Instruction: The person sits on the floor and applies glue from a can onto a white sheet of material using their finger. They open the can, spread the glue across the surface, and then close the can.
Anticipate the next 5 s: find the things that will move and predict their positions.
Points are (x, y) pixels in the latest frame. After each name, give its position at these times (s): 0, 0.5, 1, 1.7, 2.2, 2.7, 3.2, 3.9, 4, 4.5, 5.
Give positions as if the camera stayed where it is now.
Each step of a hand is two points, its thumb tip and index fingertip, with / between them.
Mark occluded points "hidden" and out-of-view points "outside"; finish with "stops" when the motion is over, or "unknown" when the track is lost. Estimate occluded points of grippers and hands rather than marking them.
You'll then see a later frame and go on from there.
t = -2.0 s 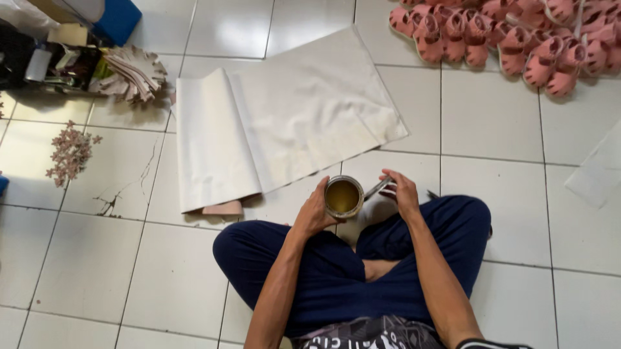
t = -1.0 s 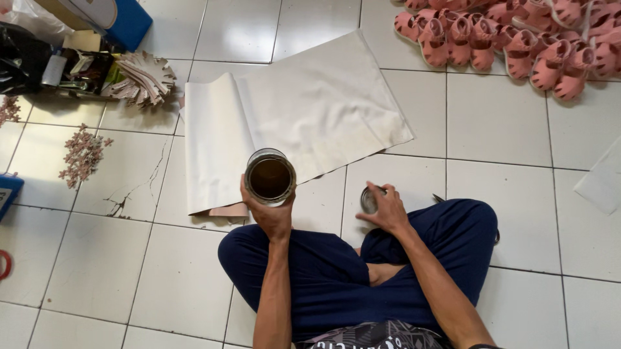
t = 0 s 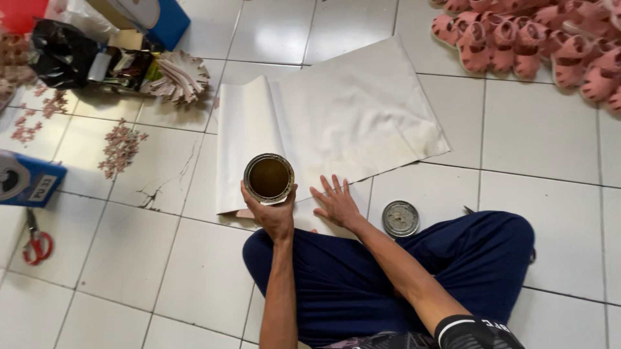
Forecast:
black and green glue can: (269, 178) (312, 182) (342, 180) (346, 145) (389, 59) (381, 60) (374, 44) (365, 55) (364, 61) (357, 62) (371, 40)
white sheet of material: (327, 129) (344, 153) stops
left hand: (298, 186)/(243, 181) (331, 199)/(287, 173) (351, 200)/(323, 165) (353, 172)/(348, 148) (361, 125)/(326, 77) (331, 96)/(365, 79) (316, 88)/(358, 60) (312, 90)/(355, 63) (314, 93)/(355, 68) (310, 110)/(341, 83) (315, 85)/(356, 56)
right hand: (311, 212)/(308, 186) (358, 228)/(366, 199) (385, 188)/(405, 170) (384, 188)/(400, 160) (424, 116)/(430, 80) (423, 117)/(427, 75) (407, 148)/(439, 97) (391, 161)/(406, 120) (392, 160)/(406, 119) (385, 166)/(402, 121) (391, 166)/(413, 122)

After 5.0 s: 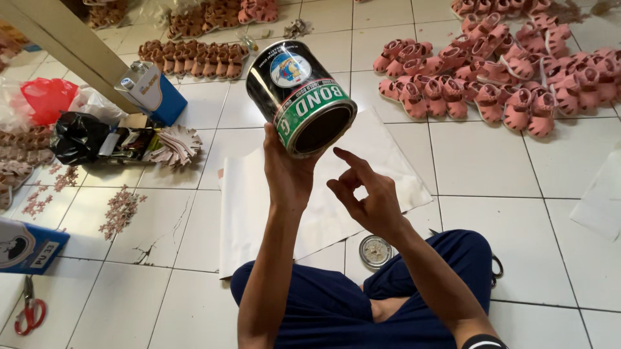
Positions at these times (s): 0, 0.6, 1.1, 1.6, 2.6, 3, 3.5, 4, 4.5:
black and green glue can: (300, 99) (296, 107) (321, 123) (331, 160) (360, 182) (358, 188) stops
left hand: (265, 130)/(294, 110) (260, 132)/(289, 113) (293, 145)/(309, 135) (310, 171)/(323, 168) (346, 186)/(355, 185) (348, 193)/(351, 194) stops
right hand: (332, 185)/(339, 149) (332, 185)/(338, 153) (336, 168)/(331, 155) (347, 190)/(344, 183) (417, 207)/(415, 189) (406, 217)/(411, 196) (406, 220)/(406, 199) (406, 218)/(403, 195) (393, 219)/(390, 203)

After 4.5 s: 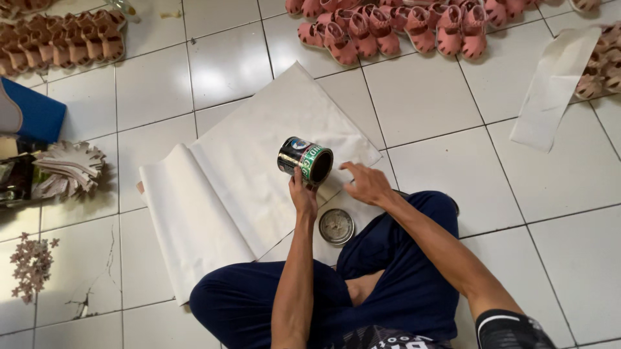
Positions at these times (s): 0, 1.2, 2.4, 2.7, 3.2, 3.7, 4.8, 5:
black and green glue can: (305, 161) (298, 167) (306, 164) (313, 159) (318, 166) (301, 166) stops
left hand: (296, 169)/(300, 165) (291, 176)/(291, 173) (291, 176)/(300, 167) (296, 171)/(308, 163) (305, 178)/(309, 170) (292, 175)/(297, 170) stops
right hand: (348, 184)/(341, 168) (359, 181)/(353, 159) (354, 177)/(360, 150) (350, 189)/(345, 166) (336, 198)/(329, 188) (350, 172)/(344, 154) (361, 179)/(347, 167) (362, 182)/(350, 167)

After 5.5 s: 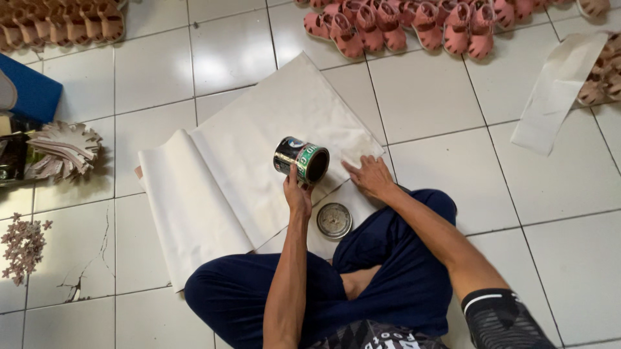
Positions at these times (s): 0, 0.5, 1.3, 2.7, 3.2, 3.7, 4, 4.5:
black and green glue can: (301, 160) (302, 161) (298, 160) (289, 169) (289, 167) (286, 172) stops
left hand: (291, 167)/(297, 164) (292, 168)/(296, 165) (284, 171)/(296, 162) (282, 179)/(282, 176) (281, 180)/(281, 176) (277, 185)/(279, 180) stops
right hand: (349, 172)/(340, 156) (361, 172)/(362, 153) (339, 188)/(333, 161) (346, 188)/(346, 165) (346, 188)/(344, 165) (343, 175)/(341, 156) (341, 186)/(335, 166) (338, 176)/(339, 156)

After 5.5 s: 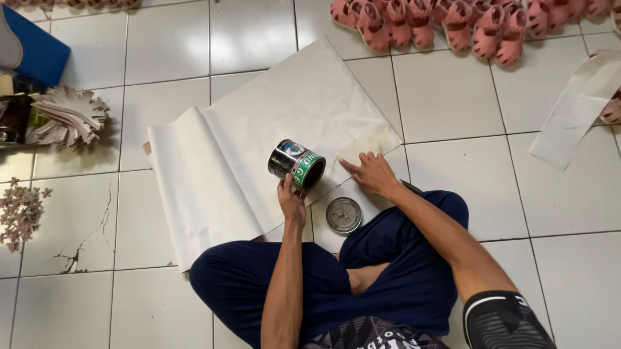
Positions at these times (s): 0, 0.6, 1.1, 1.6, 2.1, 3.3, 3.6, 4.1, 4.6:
black and green glue can: (297, 165) (298, 166) (298, 165) (297, 165) (297, 163) (287, 171) (284, 172) (285, 173) (284, 177)
left hand: (286, 176)/(288, 171) (288, 177)/(288, 171) (288, 177)/(288, 172) (287, 176)/(290, 170) (288, 174)/(290, 170) (282, 181)/(278, 178) (279, 185)/(276, 182) stops
right hand: (355, 175)/(341, 158) (351, 166)/(338, 150) (363, 182)/(348, 168) (346, 181)/(334, 164) (342, 186)/(335, 173) (339, 172)/(330, 153) (336, 172)/(330, 152) (336, 179)/(329, 157) (335, 176)/(325, 157)

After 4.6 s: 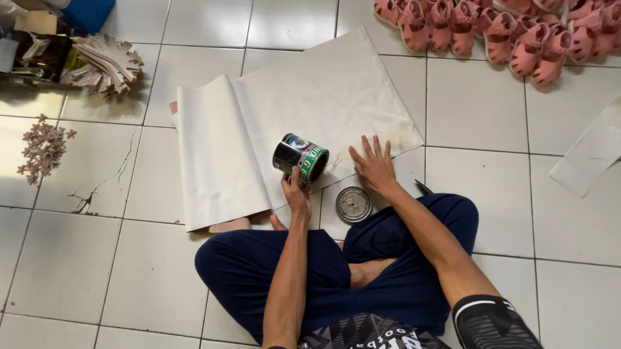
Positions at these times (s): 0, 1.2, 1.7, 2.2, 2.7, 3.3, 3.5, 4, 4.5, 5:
right hand: (350, 167)/(344, 146) (357, 179)/(345, 162) (347, 179)/(342, 159) (336, 168)/(330, 149) (332, 171)/(328, 153) (332, 173)/(327, 153) (335, 185)/(327, 167) (331, 176)/(319, 159) (338, 189)/(331, 173) (331, 181)/(330, 167)

